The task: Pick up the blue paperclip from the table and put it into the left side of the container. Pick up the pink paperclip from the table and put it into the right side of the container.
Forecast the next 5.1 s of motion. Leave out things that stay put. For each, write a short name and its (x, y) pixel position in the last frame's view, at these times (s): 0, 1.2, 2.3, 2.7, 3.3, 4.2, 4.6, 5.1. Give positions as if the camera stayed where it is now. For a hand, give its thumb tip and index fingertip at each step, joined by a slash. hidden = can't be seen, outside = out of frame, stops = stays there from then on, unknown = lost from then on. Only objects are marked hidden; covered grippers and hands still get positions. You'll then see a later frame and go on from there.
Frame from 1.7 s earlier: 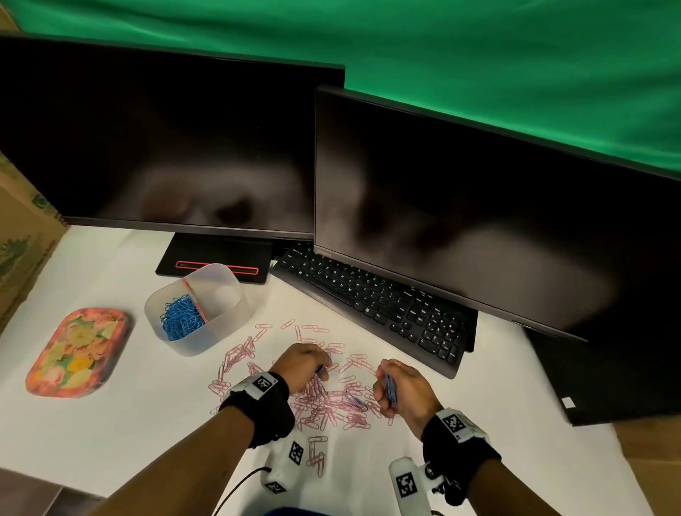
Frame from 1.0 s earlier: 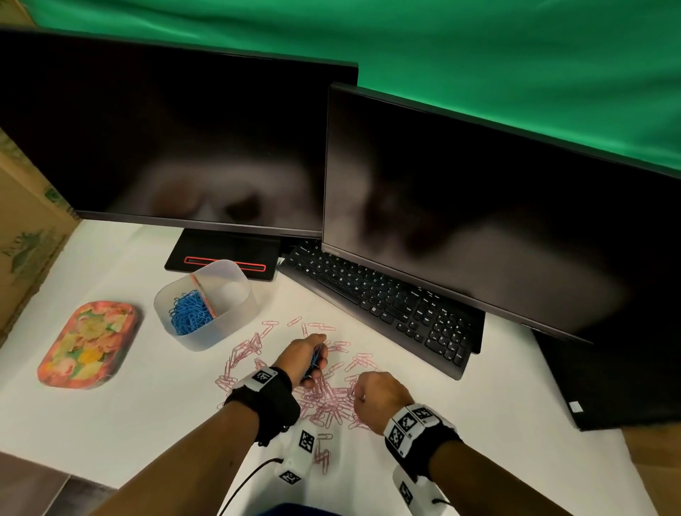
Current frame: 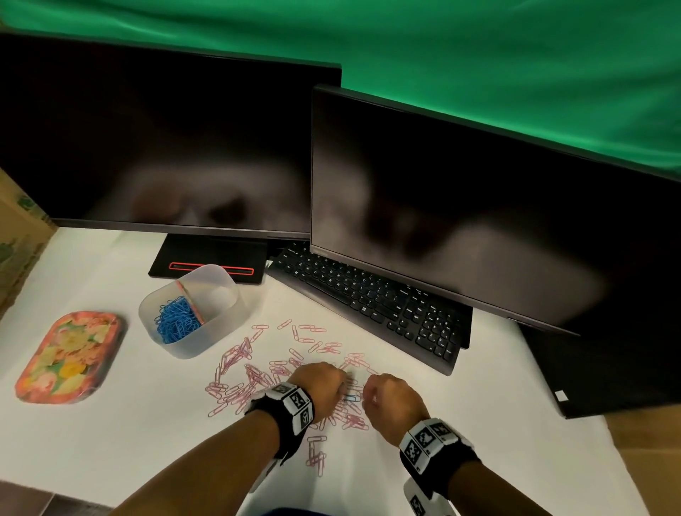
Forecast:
bunch of blue paperclips: hidden (303, 356) (158, 317) hidden hidden hidden hidden hidden
bunch of pink paperclips: (279, 378) (279, 378) (279, 378) (279, 378) (294, 395) (310, 395) stops
left hand: (340, 383)/(337, 391) (319, 354)/(319, 366) (140, 285)/(166, 295) (212, 317)/(222, 314) (284, 406)/(285, 353) (244, 405)/(233, 357) (285, 430)/(298, 370) (260, 416)/(257, 403)
right hand: (367, 395)/(362, 393) (353, 383)/(350, 384) (355, 354)/(343, 353) (322, 357)/(317, 326) (317, 402)/(306, 363) (392, 412)/(418, 380) (330, 416)/(340, 369) (304, 464)/(307, 466)

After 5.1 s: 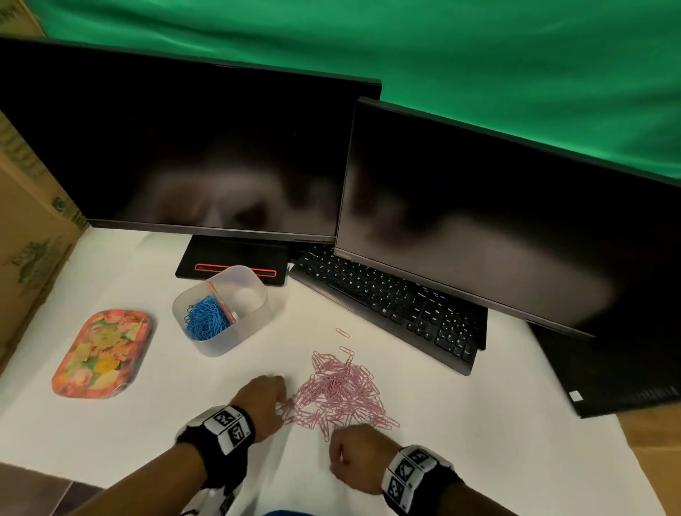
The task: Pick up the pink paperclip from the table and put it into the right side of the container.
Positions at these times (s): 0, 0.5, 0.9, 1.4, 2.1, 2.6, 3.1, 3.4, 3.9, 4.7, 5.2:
bunch of pink paperclips: (339, 394) (344, 390) (338, 382) (335, 377) (318, 383) (318, 383) (318, 383) (328, 383) (322, 387) (325, 367) (266, 287)
left hand: (288, 412)/(284, 400) (329, 432)/(324, 364) (314, 385)/(324, 372) (313, 359)/(316, 352) (250, 292)/(251, 283) (235, 321)/(236, 322) (266, 379)/(271, 364) (303, 394)/(307, 351) (304, 429)/(306, 368) (317, 373)/(318, 374) (261, 293)/(263, 292)
right hand: (334, 459)/(335, 461) (361, 420)/(364, 365) (360, 385)/(357, 378) (365, 381)/(360, 379) (297, 324)/(296, 324) (248, 276)/(246, 279) (282, 273)/(269, 277) (342, 357)/(334, 327) (333, 417)/(325, 356) (332, 371)/(332, 381) (276, 293)/(272, 299)

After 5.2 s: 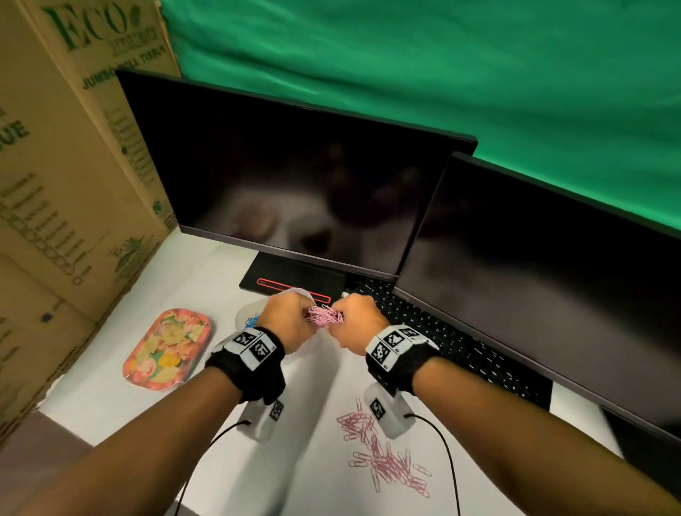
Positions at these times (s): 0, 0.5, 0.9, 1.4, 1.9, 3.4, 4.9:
bunch of pink paperclips: (325, 316) (298, 325) stops
left hand: (319, 321)/(320, 320) (290, 309)/(296, 303) (312, 323)/(319, 324) (333, 429)/(343, 410) (372, 473)/(379, 427) (380, 424)/(386, 422) (357, 498)/(349, 450)
right hand: (333, 324)/(328, 328) (306, 307)/(304, 302) (358, 349)/(345, 333) (390, 472)/(372, 441) (413, 479)/(391, 433) (387, 418)/(382, 422) (399, 472)/(376, 427)

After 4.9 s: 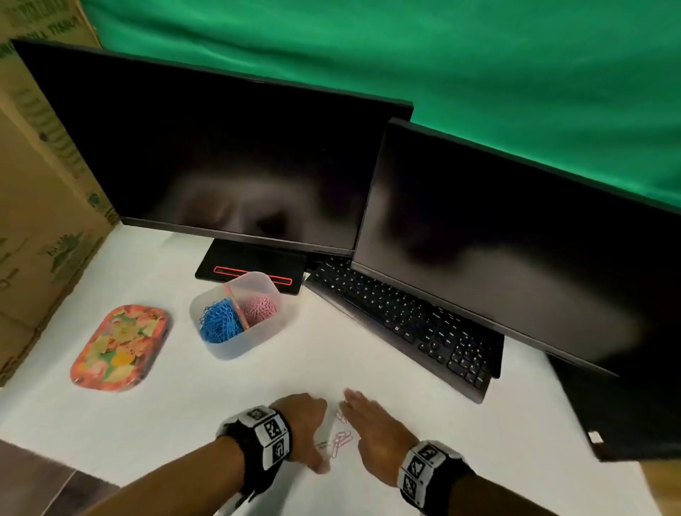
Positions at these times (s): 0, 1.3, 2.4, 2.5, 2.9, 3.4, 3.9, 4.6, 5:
left hand: (328, 466)/(319, 423) (338, 424)/(337, 427) (302, 398)/(313, 395) (302, 395)/(312, 389) (297, 402)/(311, 398) (342, 419)/(344, 423) (329, 434)/(343, 416) (347, 441)/(347, 427) (340, 426)/(346, 423)
right hand: (367, 436)/(344, 398) (340, 440)/(341, 419) (317, 326)/(312, 330) (300, 301)/(288, 307) (279, 286)/(271, 290) (366, 429)/(355, 405) (344, 468)/(354, 419) (353, 443)/(354, 427) (353, 426)/(354, 434)

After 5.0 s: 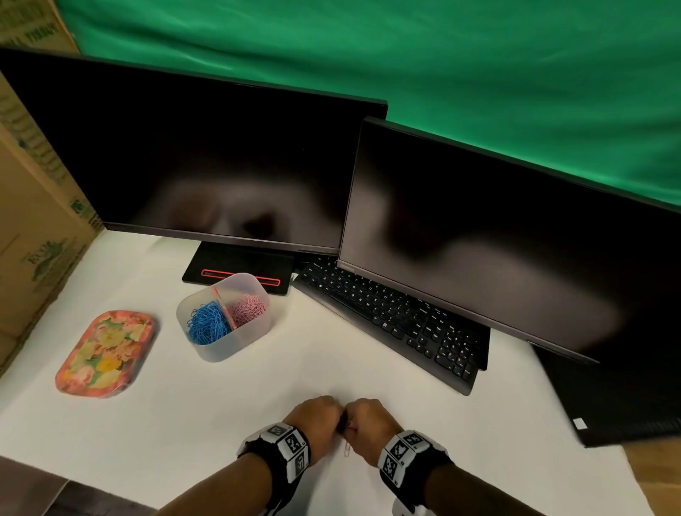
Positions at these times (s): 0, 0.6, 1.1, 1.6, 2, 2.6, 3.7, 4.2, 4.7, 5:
floral container lid: (105, 353) (105, 353) (105, 353) (105, 353) (105, 353) (105, 353) (105, 353) (105, 353) (105, 353) (130, 332)
left hand: (330, 422)/(336, 420) (283, 320)/(290, 323) (244, 297)/(252, 293) (307, 337)/(302, 306) (303, 338)/(292, 312) (301, 372)/(311, 359) (325, 418)/(335, 407) (302, 372)/(306, 372) (230, 285)/(233, 288) (160, 335)/(121, 307)
right hand: (343, 422)/(343, 430) (297, 324)/(292, 329) (273, 292)/(261, 296) (340, 385)/(328, 372) (370, 412)/(357, 395) (369, 484)/(357, 472) (364, 441)/(356, 436) (329, 394)/(324, 396) (264, 289)/(252, 295) (287, 326)/(286, 322)

